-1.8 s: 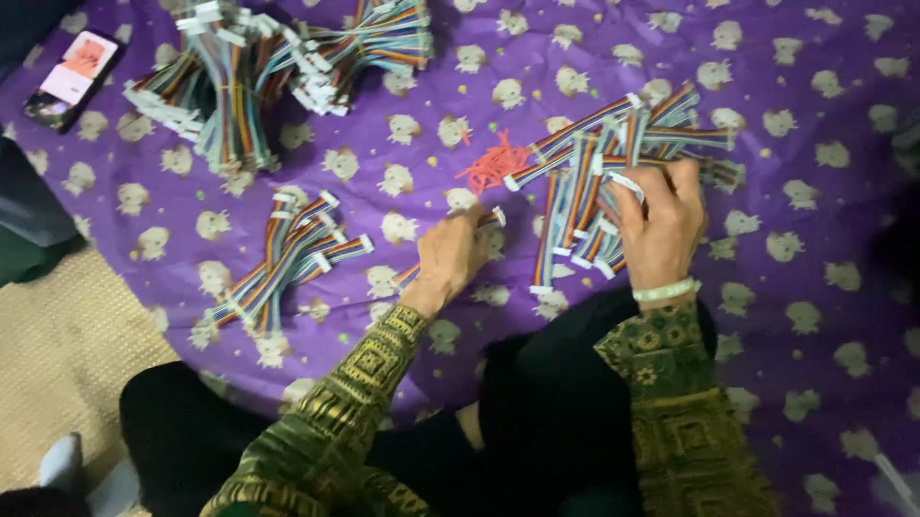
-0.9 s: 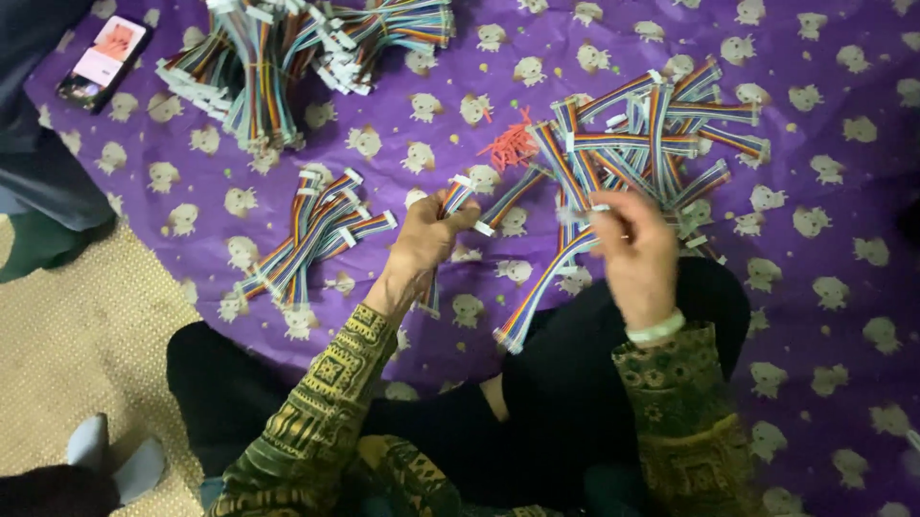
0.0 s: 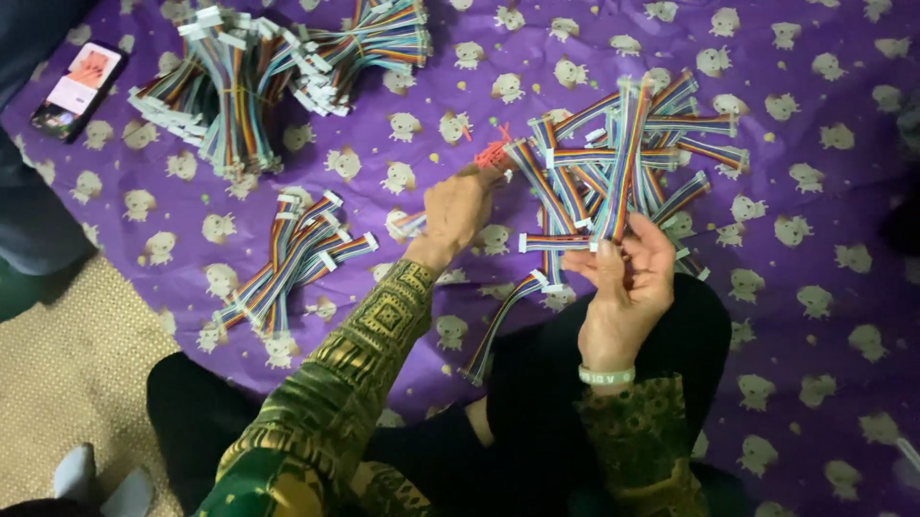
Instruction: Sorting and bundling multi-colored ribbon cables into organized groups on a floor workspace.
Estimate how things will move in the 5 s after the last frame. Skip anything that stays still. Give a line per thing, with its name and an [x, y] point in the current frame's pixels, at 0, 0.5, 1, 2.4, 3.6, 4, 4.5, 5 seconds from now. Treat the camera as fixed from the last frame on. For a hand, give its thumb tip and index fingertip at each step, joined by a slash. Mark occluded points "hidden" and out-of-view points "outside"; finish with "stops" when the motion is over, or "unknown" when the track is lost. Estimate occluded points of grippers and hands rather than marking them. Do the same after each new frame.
rainbow ribbon cable with white connectors: [443, 207] [453, 200] [421, 277] [418, 269] [420, 264] [393, 239] [410, 273] [406, 284]
rainbow ribbon cable with white connectors: [622, 162] [570, 156] [481, 240] [446, 267] [426, 273] [426, 252] stops
left hand: [488, 189]/[501, 181] [497, 191]/[492, 172] [452, 241]/[454, 230] [474, 255]/[466, 250] [473, 262]/[472, 240] [449, 236]/[448, 226] [455, 259]/[470, 268] [469, 265]/[454, 285]
right hand: [610, 241]/[634, 219] [599, 236]/[612, 214] [528, 247]/[521, 222] [473, 259]/[473, 260] [485, 247]/[486, 236] [491, 236]/[496, 232] [469, 238]/[480, 214] [480, 255]/[480, 253]

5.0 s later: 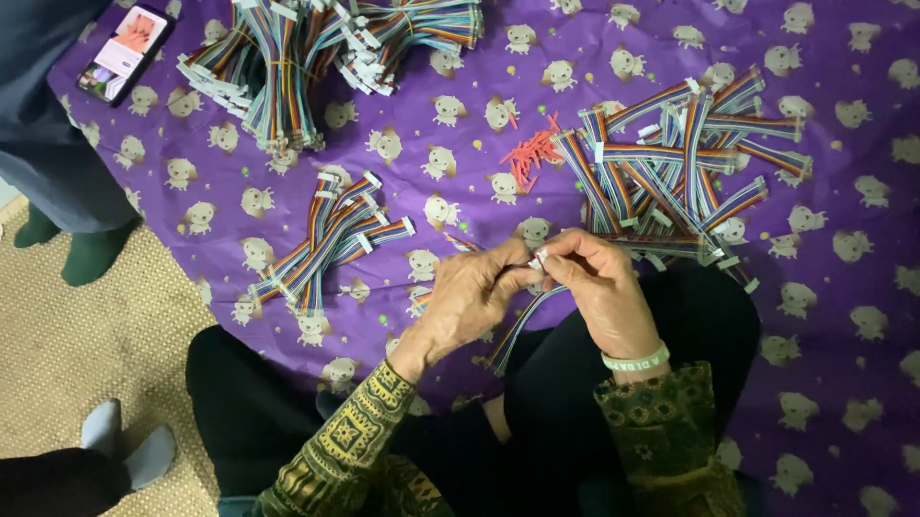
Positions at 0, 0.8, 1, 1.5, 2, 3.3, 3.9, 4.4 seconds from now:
rainbow ribbon cable with white connectors: [471, 284] [481, 290] [476, 289] [389, 290] [383, 256] [452, 255] [463, 262] [482, 262]
rainbow ribbon cable with white connectors: [486, 256] [492, 263] [496, 262] [462, 249] [352, 249] hidden hidden hidden
rainbow ribbon cable with white connectors: [519, 323] [519, 323] [519, 323] [519, 323] [526, 324] [494, 285] [500, 262] [492, 273]
left hand: [538, 271]/[520, 289] [542, 280]/[527, 298] [550, 278]/[530, 296] [456, 260]/[457, 256] [432, 241]/[422, 220] [505, 229]/[500, 215] [528, 249]/[522, 229] [548, 262]/[540, 251]
right hand: [543, 259]/[542, 257] [547, 269]/[547, 269] [548, 267]/[548, 267] [576, 234]/[579, 235] [578, 282]/[581, 278] [546, 266]/[534, 253] [558, 246]/[553, 229] [554, 246]/[563, 240]

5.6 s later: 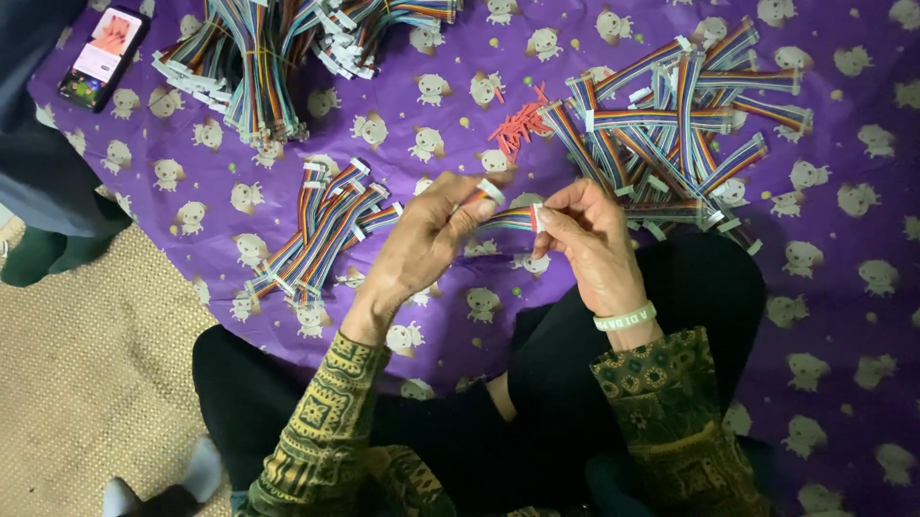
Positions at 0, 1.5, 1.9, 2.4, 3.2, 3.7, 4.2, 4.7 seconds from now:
rainbow ribbon cable with white connectors: [438, 225] [469, 260] [471, 259] [470, 266] [433, 287] [410, 295] [339, 254] [462, 206]
rainbow ribbon cable with white connectors: [486, 220] [484, 246] [484, 241] [487, 243] [497, 243] [507, 233] [340, 239] hidden
left hand: [497, 210]/[507, 189] [537, 248]/[531, 261] [536, 244]/[530, 257] [538, 251]/[531, 258] [503, 254]/[494, 252] [470, 255]/[469, 264] [396, 238]/[362, 204] [501, 189]/[497, 175]
right hand: [539, 210]/[547, 205] [542, 239]/[549, 238] [546, 239]/[547, 239] [543, 243]/[547, 243] [549, 222]/[553, 226] [569, 197]/[565, 206] [587, 237]/[590, 215] [644, 166]/[651, 164]

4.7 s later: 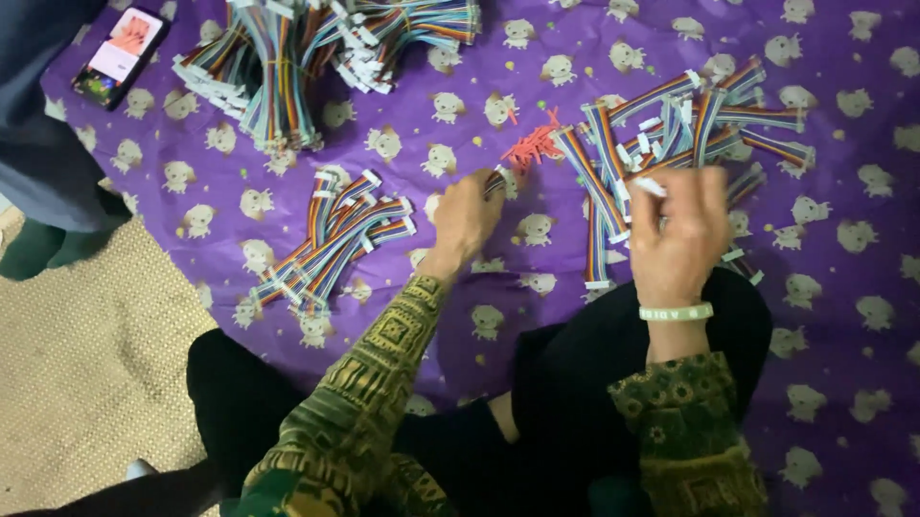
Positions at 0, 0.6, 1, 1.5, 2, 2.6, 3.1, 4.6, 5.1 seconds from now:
rainbow ribbon cable with white connectors: [460, 213] [473, 207] [444, 233] [467, 220] [441, 248] [413, 274] [419, 274] [414, 292] [415, 301]
rainbow ribbon cable with white connectors: [647, 180] [641, 171] [670, 121] [633, 118] [565, 134] [461, 242] [429, 274] [425, 275] [430, 269]
left hand: [499, 197]/[496, 183] [517, 179]/[513, 157] [473, 219]/[472, 208] [511, 191]/[508, 184] [489, 218]/[475, 205] [467, 249]/[457, 224] [481, 278]/[472, 253] [458, 283]/[481, 269] [479, 277]/[458, 300]
right hand: [641, 179]/[648, 177] [662, 185]/[670, 177] [685, 181]/[691, 165] [680, 181]/[689, 164] [626, 171]/[624, 152] [517, 234]/[514, 221] [491, 251]/[497, 241] [481, 261]/[481, 248] [491, 265]/[489, 266]

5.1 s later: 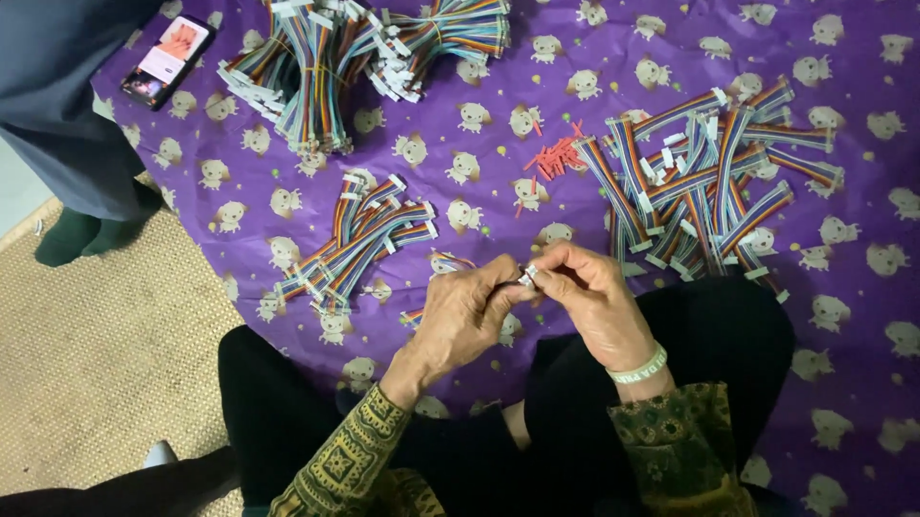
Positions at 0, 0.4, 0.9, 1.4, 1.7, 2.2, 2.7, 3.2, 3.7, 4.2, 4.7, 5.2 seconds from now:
rainbow ribbon cable with white connectors: [464, 302] [463, 299] [468, 305] [469, 307] [482, 302] [461, 306] [409, 309] [370, 277] [491, 223] [476, 263] [458, 291] [452, 305]
rainbow ribbon cable with white connectors: [477, 271] [474, 277] [475, 281] [483, 286] [493, 275] [490, 285] [490, 270] [373, 255] hidden hidden hidden hidden
rainbow ribbon cable with white connectors: hidden hidden hidden hidden hidden hidden hidden hidden [685, 220] [619, 162] [533, 229] [524, 277]
left hand: [529, 283]/[506, 304] [527, 282]/[514, 296] [528, 287]/[514, 301] [541, 289]/[528, 288] [540, 286]/[524, 295] [522, 281]/[507, 296] [463, 272]/[459, 272] [416, 246]/[381, 217] [521, 204]/[518, 193] [515, 232]/[506, 224] [483, 250]/[481, 247] [479, 254]/[474, 253]
right hand: [535, 272]/[532, 273] [538, 266]/[535, 267] [536, 274]/[533, 275] [546, 266]/[545, 266] [551, 267]/[550, 268] [541, 272]/[546, 272] [542, 257]/[552, 249] [650, 235]/[667, 224] [643, 230]/[655, 222] [654, 203]/[661, 192] [587, 267]/[587, 250] [562, 285]/[561, 268]

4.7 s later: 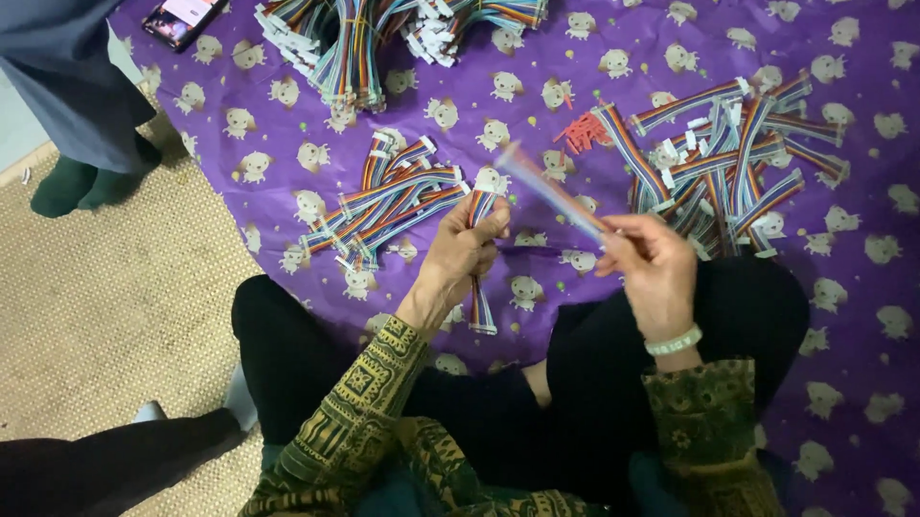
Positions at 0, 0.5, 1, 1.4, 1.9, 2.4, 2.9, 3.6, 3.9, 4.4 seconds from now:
rainbow ribbon cable with white connectors: [479, 250] [476, 260] [499, 243] [519, 241] [511, 210] [504, 247] [507, 263] [448, 268] [362, 232] [423, 220]
rainbow ribbon cable with white connectors: [555, 194] [543, 240] [536, 236] [527, 242] [528, 225] [515, 242] [514, 245] [509, 242] [372, 218] [374, 222]
rainbow ribbon cable with white connectors: [632, 154] [632, 154] [632, 154] [632, 154] [632, 154] [632, 154] [632, 154] [632, 154] [632, 154] [637, 132]
left hand: [506, 210]/[504, 208] [505, 210]/[500, 210] [551, 252]/[545, 201] [580, 262]/[584, 198] [580, 229]/[565, 176] [555, 245]/[565, 240] [575, 256]/[557, 268] [507, 245]/[497, 243] [413, 207]/[404, 208] [469, 209]/[463, 194]
right hand: [604, 233]/[605, 217] [580, 249]/[579, 233] [584, 241]/[585, 228] [581, 241]/[588, 236] [584, 232]/[593, 229] [579, 242]/[587, 224] [574, 249]/[570, 250] [575, 228]/[581, 232] [660, 204]/[679, 215] [654, 194]/[668, 192]

